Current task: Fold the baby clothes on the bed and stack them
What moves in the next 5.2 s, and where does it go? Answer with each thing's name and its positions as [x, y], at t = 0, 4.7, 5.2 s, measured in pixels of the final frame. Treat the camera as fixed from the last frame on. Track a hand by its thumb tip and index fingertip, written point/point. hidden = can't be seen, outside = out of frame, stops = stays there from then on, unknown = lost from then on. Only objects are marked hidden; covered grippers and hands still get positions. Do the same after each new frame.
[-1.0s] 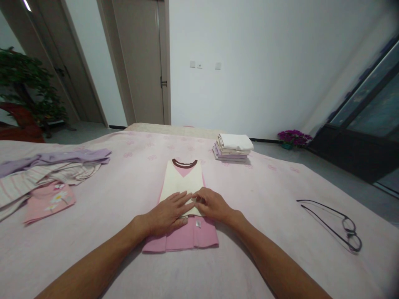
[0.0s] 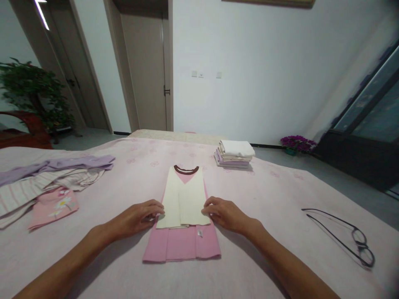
pink and cream baby shirt: [184, 214] [185, 193] [185, 193]
left hand: [155, 220]/[165, 216] [165, 186]/[164, 190] [160, 198]/[169, 194]
right hand: [213, 214]/[203, 215] [206, 188]/[204, 193] [210, 196]/[203, 194]

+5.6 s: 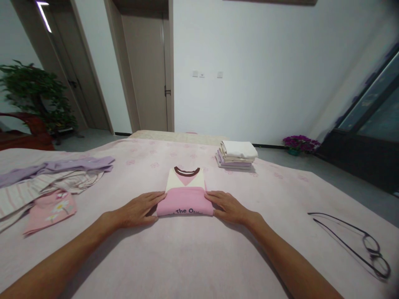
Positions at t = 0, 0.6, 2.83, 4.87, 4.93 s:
left hand: [156, 217]/[167, 197] [160, 204]/[171, 194] [168, 187]/[165, 181] [175, 185]/[173, 186] [176, 185]/[174, 186]
right hand: [213, 212]/[205, 195] [209, 216]/[204, 193] [210, 186]/[206, 182] stops

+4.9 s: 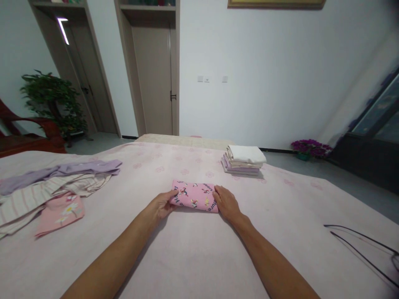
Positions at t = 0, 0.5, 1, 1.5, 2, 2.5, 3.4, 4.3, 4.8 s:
pink and cream baby shirt: [195, 197] [193, 194] [197, 194] [238, 143] [253, 149] [248, 148] stops
left hand: [182, 191]/[180, 192] [182, 191]/[183, 190] [191, 198]/[192, 191] [190, 197]/[189, 191] [188, 198]/[188, 191] [189, 197]/[187, 192] [190, 198]/[189, 193] stops
right hand: [215, 193]/[213, 188] [210, 190]/[207, 200] [211, 189]/[203, 187] [252, 143]/[244, 138] [263, 150]/[259, 145] [256, 149]/[253, 143] [244, 157]/[244, 152] [236, 150]/[238, 144] [229, 153]/[230, 147]

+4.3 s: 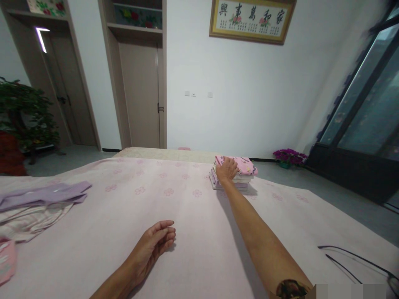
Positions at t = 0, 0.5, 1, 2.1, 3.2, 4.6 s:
lilac ribbed baby pants: [37, 195] [37, 195] [37, 195] [37, 195] [37, 195] [48, 236]
left hand: [171, 230]/[171, 224] [171, 230]/[171, 224] [171, 230]/[171, 225] [161, 235]/[164, 222] [135, 224]/[141, 212] [145, 262]/[154, 262]
right hand: [222, 165]/[224, 159] [216, 169]/[216, 162] [228, 165]/[226, 161] [198, 232]/[196, 217] [200, 228]/[198, 217] [201, 226]/[198, 217]

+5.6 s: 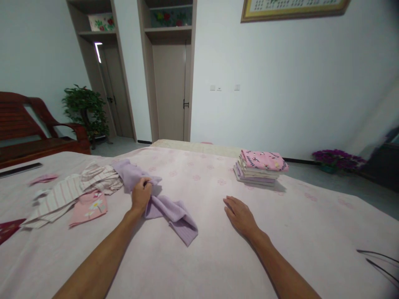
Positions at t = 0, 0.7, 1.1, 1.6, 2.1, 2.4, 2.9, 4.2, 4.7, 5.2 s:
lilac ribbed baby pants: [152, 198] [193, 205] [212, 207] [237, 202] [231, 215] [228, 215] [218, 216] stops
left hand: [150, 184]/[153, 183] [220, 251]/[228, 256] [217, 243]/[227, 244] [200, 231]/[203, 214] [163, 207]/[170, 208] [162, 201]/[165, 202] [196, 191]/[194, 187] [172, 170]/[171, 169] unknown
right hand: [227, 208]/[224, 201] [219, 215]/[218, 208] [243, 197]/[239, 197] [276, 197]/[272, 199] [275, 201]/[269, 197] [269, 200]/[266, 201] [244, 216]/[236, 203] [264, 198]/[265, 202] [263, 190]/[265, 186] [264, 198]/[269, 205]

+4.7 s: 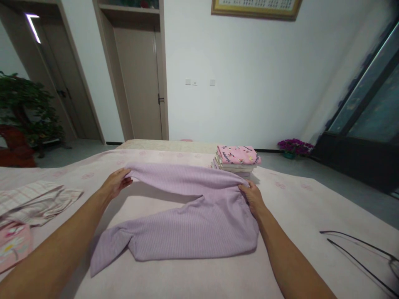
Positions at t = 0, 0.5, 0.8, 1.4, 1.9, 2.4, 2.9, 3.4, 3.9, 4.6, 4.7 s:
right hand: [239, 186]/[241, 181] [240, 195]/[245, 202] [243, 209]/[243, 205] [252, 205]/[249, 200] [223, 230]/[217, 213] [233, 188]/[237, 184] [234, 185]/[234, 186] [234, 184]/[238, 188] [235, 185]/[237, 185] [230, 189]/[228, 186] [230, 188]/[227, 186]

